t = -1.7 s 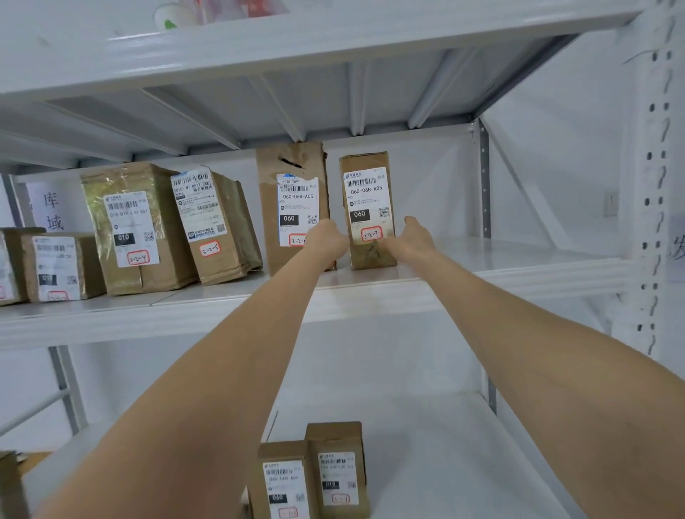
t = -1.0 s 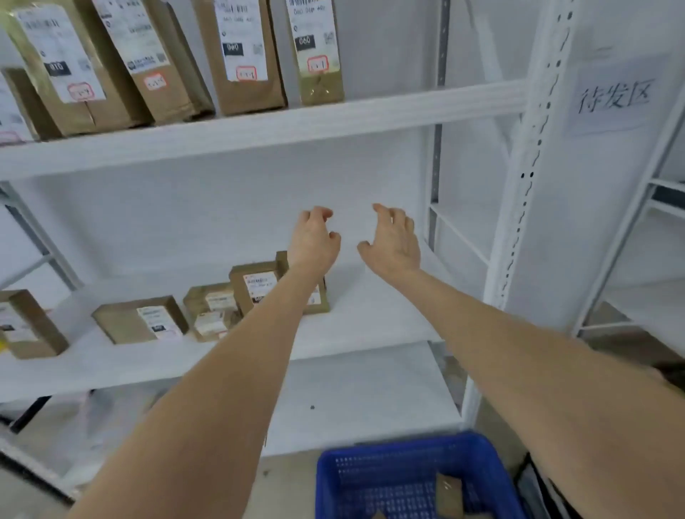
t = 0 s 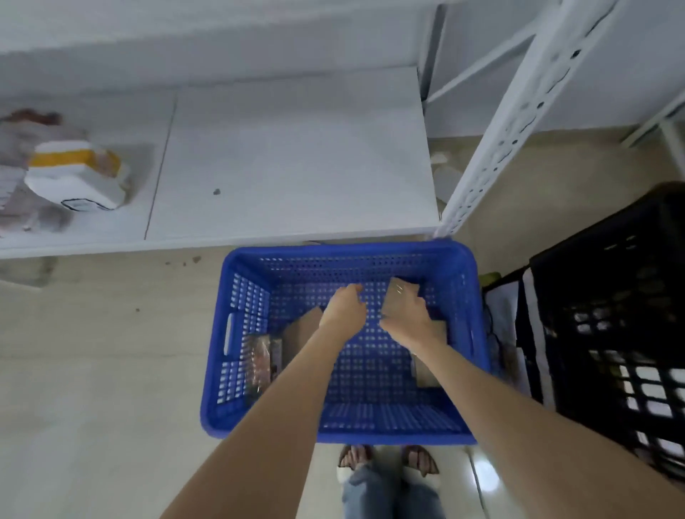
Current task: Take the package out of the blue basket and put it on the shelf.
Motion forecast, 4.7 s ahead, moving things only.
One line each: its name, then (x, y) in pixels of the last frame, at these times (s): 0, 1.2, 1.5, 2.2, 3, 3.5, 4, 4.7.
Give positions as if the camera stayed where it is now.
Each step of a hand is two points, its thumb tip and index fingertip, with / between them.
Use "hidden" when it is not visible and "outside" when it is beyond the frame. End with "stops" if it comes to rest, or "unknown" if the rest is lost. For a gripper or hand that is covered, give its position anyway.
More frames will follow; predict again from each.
small taped parcel with yellow label: (399, 297) (340, 278) (270, 182) hidden hidden hidden hidden hidden
left hand: (359, 300)/(355, 283) (319, 273)/(321, 278) (222, 138)/(212, 168) unknown
right hand: (387, 318)/(397, 290) (368, 245)/(365, 281) (317, 172)/(316, 187) unknown

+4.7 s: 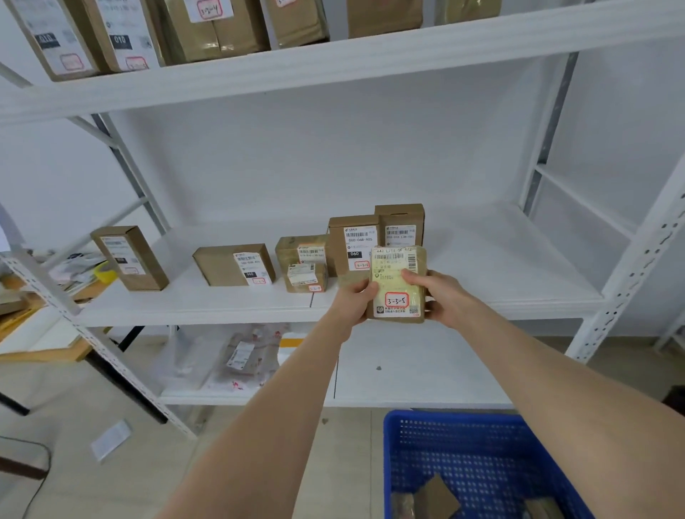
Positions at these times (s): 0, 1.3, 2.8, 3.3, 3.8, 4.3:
small taped parcel with yellow label: (397, 284) (342, 269) (319, 281) stops
left hand: (376, 284)/(382, 284) (317, 270)/(325, 264) (300, 285)/(302, 277) (303, 287)/(301, 279) (312, 277)/(295, 251) (301, 259)/(293, 262)
right hand: (397, 277)/(402, 275) (339, 263)/(351, 257) (316, 293)/(334, 277) (324, 290)/(331, 279) (358, 271)/(375, 265) (319, 281)/(344, 274)

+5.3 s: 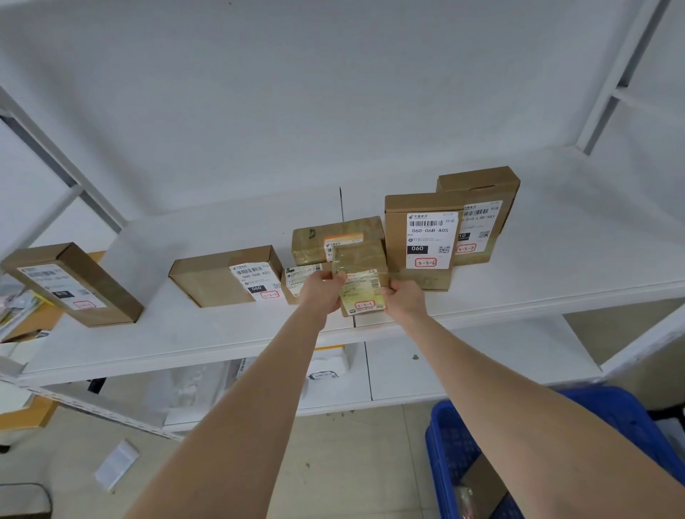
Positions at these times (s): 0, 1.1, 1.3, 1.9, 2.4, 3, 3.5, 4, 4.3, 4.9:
small taped parcel with yellow label: (361, 279) (359, 267) (357, 268) (348, 268) stops
flat brown box with 010 label: (483, 484) (483, 484) (483, 484) (483, 484) (483, 484) (483, 484) (492, 486) (552, 459) (591, 431) outside
left hand: (339, 272)/(340, 274) (337, 260)/(342, 263) (333, 271)/(337, 277) (440, 335)/(438, 321) (582, 404)/(564, 386) (511, 461)/(500, 454) (491, 460)/(475, 456) (540, 432)/(521, 439) (578, 428)/(558, 433) (663, 405)/(639, 389)
right hand: (383, 288)/(378, 290) (378, 275)/(378, 282) (385, 290)/(382, 294) (503, 335)/(499, 317) (635, 406)/(620, 398) (543, 475)/(547, 469) (506, 467)/(503, 478) (563, 456)/(563, 461) (612, 452)/(604, 444) outside

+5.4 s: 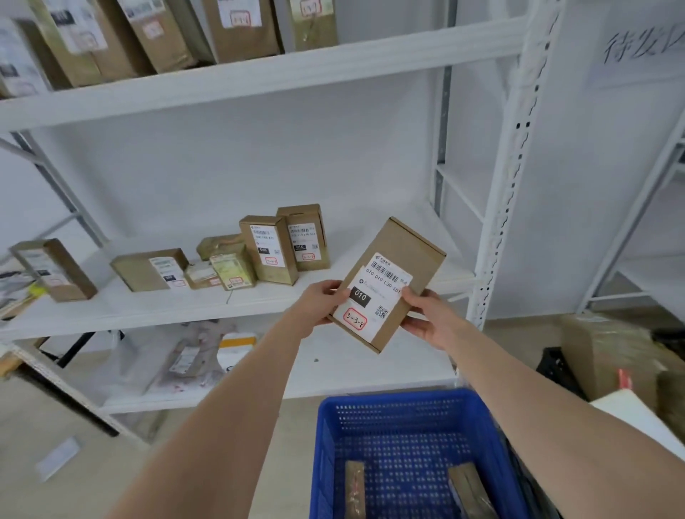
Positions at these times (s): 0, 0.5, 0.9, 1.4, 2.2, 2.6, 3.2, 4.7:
flat brown box with 010 label: (386, 285) (358, 243) (332, 223) (310, 213) (315, 189) (336, 216) (361, 237) (360, 236)
left hand: (350, 291)/(351, 287) (320, 257)/(318, 256) (292, 245)/(298, 248) (274, 239)/(282, 240) (246, 225)/(256, 211) (293, 240)/(291, 227) (340, 256)/(335, 248) (337, 263)/(345, 267)
right hand: (399, 293)/(402, 292) (374, 255)/(371, 261) (356, 223)/(361, 223) (320, 235)/(328, 232) (322, 215)/(342, 202) (344, 239)/(364, 227) (375, 259)/(375, 247) (382, 265)/(381, 260)

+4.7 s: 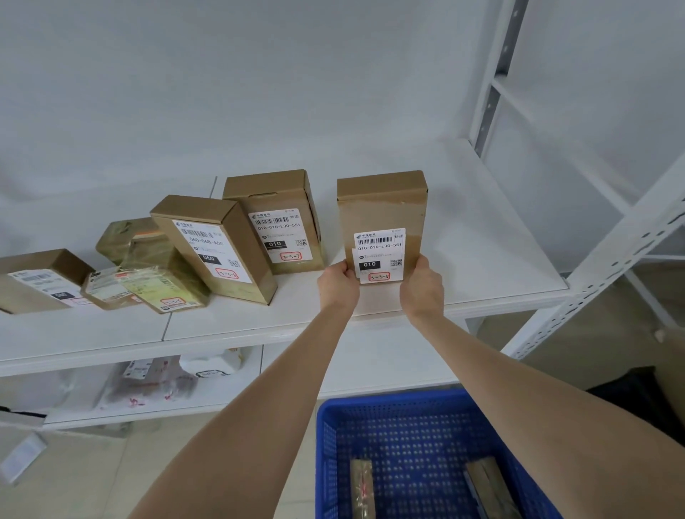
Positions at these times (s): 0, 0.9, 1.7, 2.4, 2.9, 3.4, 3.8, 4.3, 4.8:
flat brown box with 010 label: (382, 228) (404, 203) stops
taped brown parcel with 060 label: (362, 489) (362, 489) (362, 489) (362, 489) (362, 489) (370, 492) (384, 457) (414, 417) (449, 382)
left hand: (342, 274)/(355, 276) (364, 254)/(378, 254) (370, 256)/(371, 245) (398, 388)/(395, 375) (371, 488)/(362, 478) (355, 468)/(360, 481) (383, 453)/(388, 448) (386, 369)/(378, 387) (410, 372)/(399, 375)
right hand: (418, 277)/(413, 263) (435, 252)/(431, 242) (430, 260)/(438, 236) (443, 382)/(439, 357) (389, 477)/(399, 459) (366, 471)/(368, 478) (381, 448)/(387, 451) (414, 441)/(430, 406) (475, 414)/(472, 352)

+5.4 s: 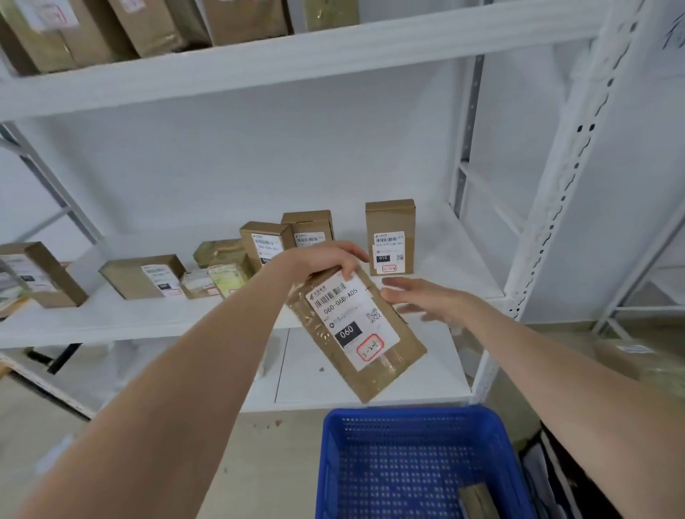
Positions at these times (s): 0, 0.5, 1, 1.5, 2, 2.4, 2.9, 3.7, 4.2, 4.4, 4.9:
taped brown parcel with 060 label: (356, 331) (366, 258) (361, 238) (260, 205) (137, 210) outside outside outside outside outside outside
left hand: (348, 281)/(370, 267) (349, 261)/(328, 255) (341, 258)/(342, 247) (239, 229)/(241, 214) (108, 238)/(122, 220) outside outside outside outside outside outside
right hand: (372, 293)/(376, 285) (380, 258)/(385, 259) (378, 239)/(379, 244) (278, 237)/(298, 208) (169, 241)/(200, 200) outside/(60, 137) outside outside outside outside outside

